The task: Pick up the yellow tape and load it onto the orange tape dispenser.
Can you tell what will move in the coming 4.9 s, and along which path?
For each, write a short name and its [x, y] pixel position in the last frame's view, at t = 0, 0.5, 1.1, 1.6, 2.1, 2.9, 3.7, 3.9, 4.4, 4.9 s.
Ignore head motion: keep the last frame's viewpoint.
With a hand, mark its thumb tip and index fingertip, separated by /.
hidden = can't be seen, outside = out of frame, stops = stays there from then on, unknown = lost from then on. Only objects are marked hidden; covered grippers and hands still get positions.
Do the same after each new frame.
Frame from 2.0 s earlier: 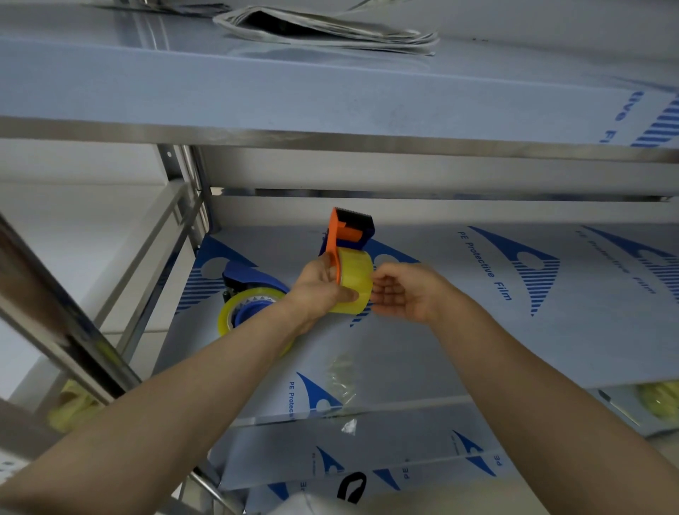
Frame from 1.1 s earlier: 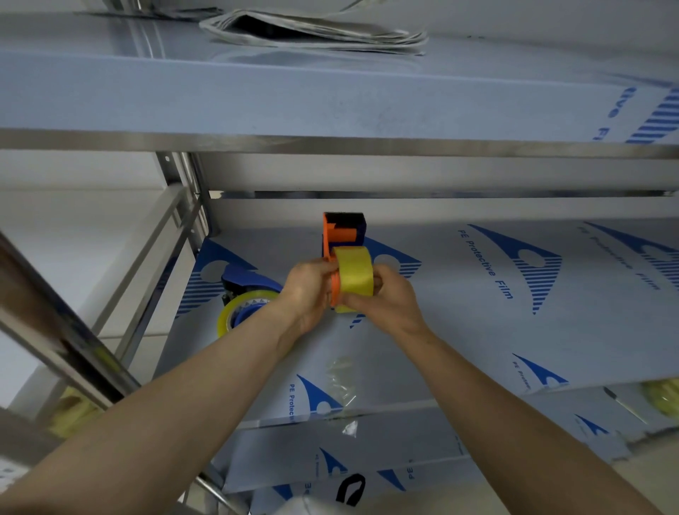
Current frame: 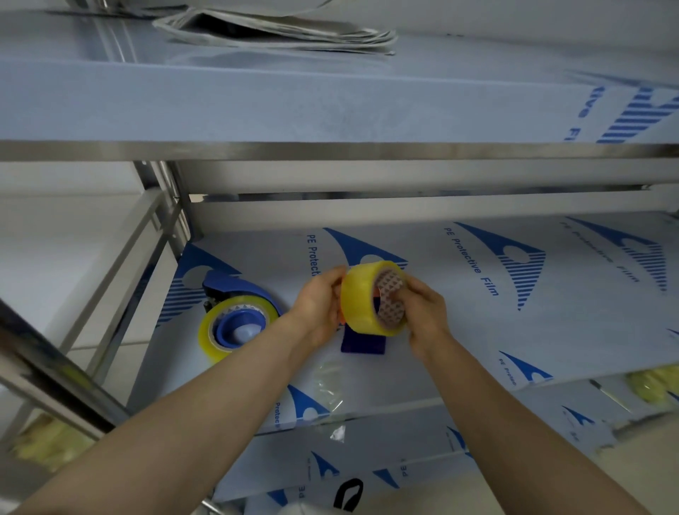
yellow tape roll: [373, 298] [361, 291] [357, 283] [346, 290] [342, 286] [333, 288] [330, 292] [331, 290] [333, 289] [339, 288]
orange and navy tape dispenser: [359, 324] [357, 320] [354, 319] [344, 328] [339, 327] [332, 324] [331, 327] [329, 326] [328, 324] [321, 288]
left hand: [348, 270]/[364, 278] [377, 284]/[372, 272] [354, 288]/[366, 271] [341, 281]/[336, 276] [336, 287]/[348, 273] [330, 276]/[332, 278] [326, 274]/[331, 280] [327, 283]/[332, 281] [329, 286]/[332, 276] [339, 295]/[344, 295]
right hand: [390, 291]/[387, 275] [380, 297]/[367, 300] [359, 299]/[349, 271] [351, 282]/[347, 255] [346, 279]/[339, 269] [341, 292]/[343, 271] [332, 294]/[338, 266] [333, 293]/[340, 268] [337, 291]/[339, 268] [349, 290]/[345, 282]

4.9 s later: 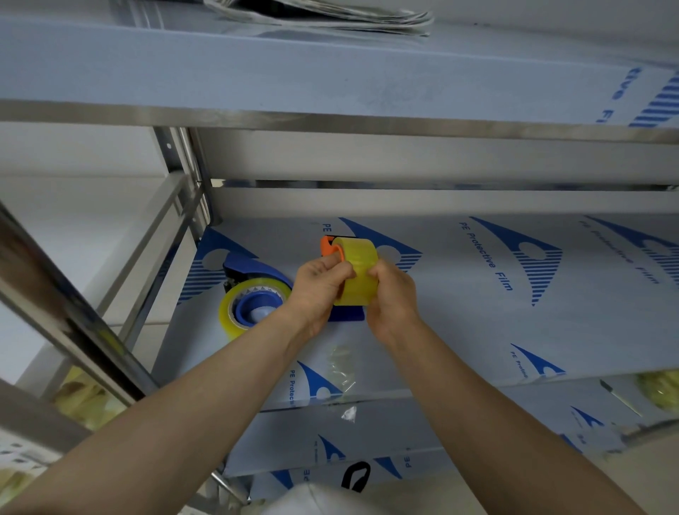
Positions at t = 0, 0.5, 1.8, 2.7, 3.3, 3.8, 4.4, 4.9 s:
yellow tape roll: [356, 272] [355, 268] [344, 275] [343, 270] [344, 263] [359, 255] [354, 242] [351, 243]
orange and navy tape dispenser: [339, 271] [339, 264] [357, 257] [356, 253] [354, 238] [359, 222] [369, 208] [367, 208]
left hand: [356, 279]/[362, 278] [353, 271]/[350, 270] [343, 260]/[343, 263] [342, 266]/[342, 265] [340, 266]/[339, 267] [353, 255]/[361, 259] [345, 238]/[352, 242] [338, 237]/[345, 242]
right hand: [366, 275]/[363, 266] [364, 284]/[354, 253] [343, 285]/[351, 260] [346, 288]/[354, 256] [349, 287]/[354, 253] [368, 247]/[355, 236] [349, 255]/[355, 226] [348, 259]/[356, 228]

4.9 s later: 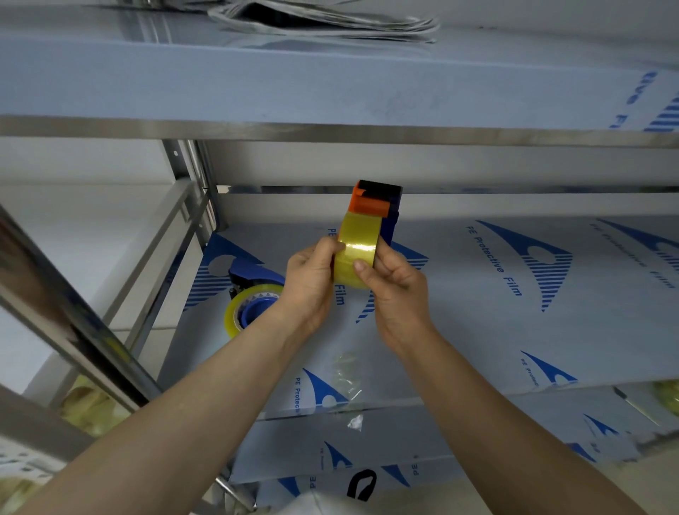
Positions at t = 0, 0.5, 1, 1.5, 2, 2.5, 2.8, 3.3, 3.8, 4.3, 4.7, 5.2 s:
yellow tape roll: [356, 250] [358, 245] [359, 249] [360, 253] [361, 268] [359, 282] [356, 281] [358, 291] [356, 306] [354, 326] [351, 330] [359, 310]
orange and navy tape dispenser: [372, 214] [373, 209] [373, 214] [368, 222] [342, 255] [345, 311] [347, 313] [359, 316] [365, 322] [368, 328] [365, 329] [347, 287]
left hand: [343, 244]/[350, 249] [346, 264]/[365, 244] [347, 246]/[353, 251] [354, 272]/[370, 243] [361, 277]/[363, 252] [369, 269]/[371, 262] [372, 275]/[373, 265] [374, 270]/[374, 279] [372, 301]/[360, 299] [374, 352]/[361, 316] [374, 331]/[365, 320] [380, 326]/[370, 316]
right hand: [353, 266]/[361, 234] [355, 265]/[364, 232] [358, 264]/[365, 231] [360, 260]/[369, 229] [362, 243]/[361, 245] [367, 236]/[366, 228] [369, 255]/[362, 241] [374, 226]/[366, 224] [384, 241]/[381, 240] [380, 269]/[373, 268] [379, 270]/[375, 267] [376, 262]/[373, 260]

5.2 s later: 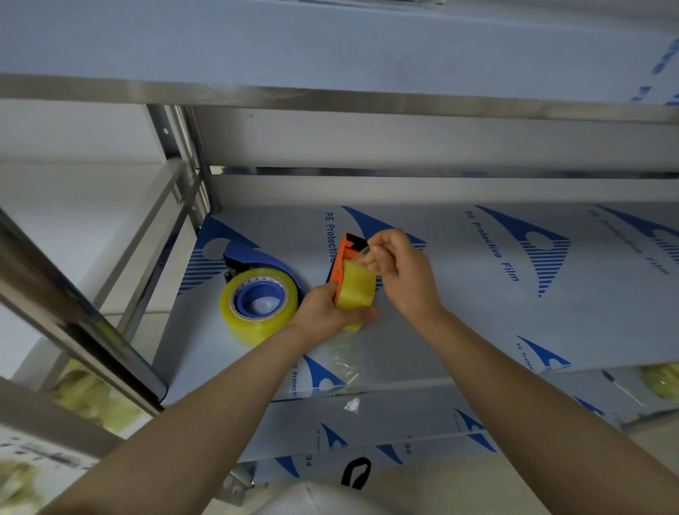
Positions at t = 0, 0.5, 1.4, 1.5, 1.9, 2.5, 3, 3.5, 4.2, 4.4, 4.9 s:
yellow tape roll: [356, 294] [353, 300] [359, 310] [358, 313] [356, 312] [341, 311] [348, 311] stops
orange and navy tape dispenser: [345, 271] [343, 272] [348, 279] [348, 282] [352, 281] [357, 283] [366, 283] stops
left hand: [378, 311]/[367, 301] [370, 301]/[358, 317] [376, 320]/[358, 334] [373, 319]/[357, 335] [375, 318]/[364, 323] [353, 312]/[356, 302] [361, 300]/[356, 308] [362, 299]/[358, 306] [362, 305]/[358, 310] [363, 305]/[357, 313] [362, 300]/[349, 316]
right hand: [374, 246]/[371, 244] [367, 244]/[361, 244] [390, 224]/[382, 222] [390, 225]/[383, 224] [392, 229]/[383, 230] [367, 242]/[377, 226] [376, 246]/[392, 230] [386, 256]/[401, 236] [375, 238]/[388, 225] [376, 239]/[391, 224] [385, 233]/[402, 221]

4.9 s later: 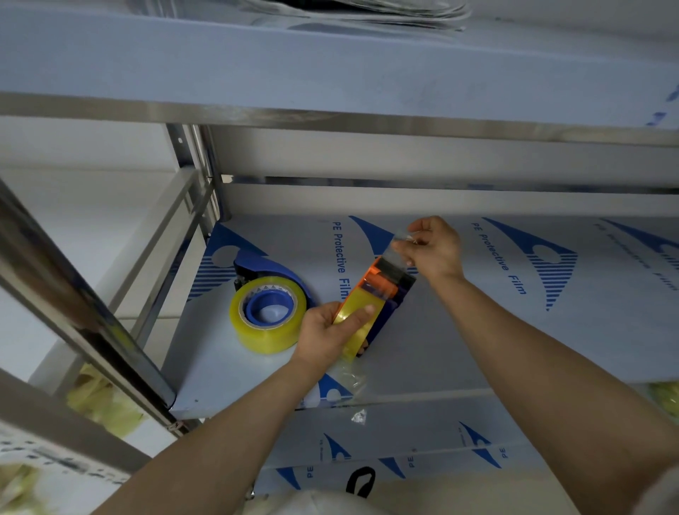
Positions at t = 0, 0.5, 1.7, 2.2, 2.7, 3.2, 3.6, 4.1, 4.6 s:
yellow tape roll: [359, 323] [355, 322] [357, 322] [359, 321] [359, 320] [357, 320] [353, 282] [355, 251] [340, 275]
orange and navy tape dispenser: [380, 295] [380, 293] [382, 294] [384, 293] [384, 293] [381, 291] [368, 263] [369, 227] [350, 254]
left hand: [371, 310]/[359, 326] [368, 309]/[358, 326] [370, 310]/[359, 327] [371, 307]/[360, 323] [369, 304]/[356, 323] [365, 301]/[355, 321] [341, 243]/[349, 267] [321, 227]/[335, 262] [286, 283]/[289, 282]
right hand: [395, 243]/[411, 232] [389, 252]/[402, 247] [387, 257]/[384, 263] [385, 259]/[385, 265] [397, 269]/[398, 271] [387, 266]/[386, 271] [412, 254]/[410, 262] [349, 275]/[355, 257] [338, 295]/[333, 279]

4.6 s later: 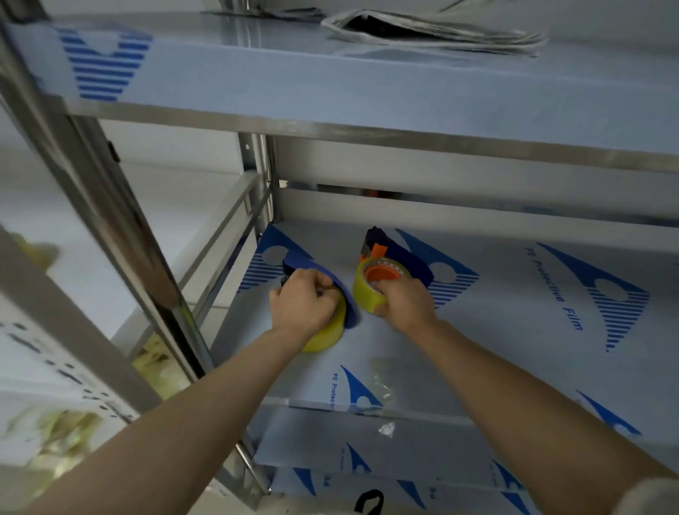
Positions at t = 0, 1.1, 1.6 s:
yellow tape roll: [381, 286] [393, 296] [393, 297]
orange and navy tape dispenser: [393, 265] [414, 277] [412, 276]
blue dispenser with yellow tape: [315, 299] [316, 281] [313, 278]
left hand: [329, 287]/[332, 286] [317, 313]/[330, 283] [353, 311]/[340, 265]

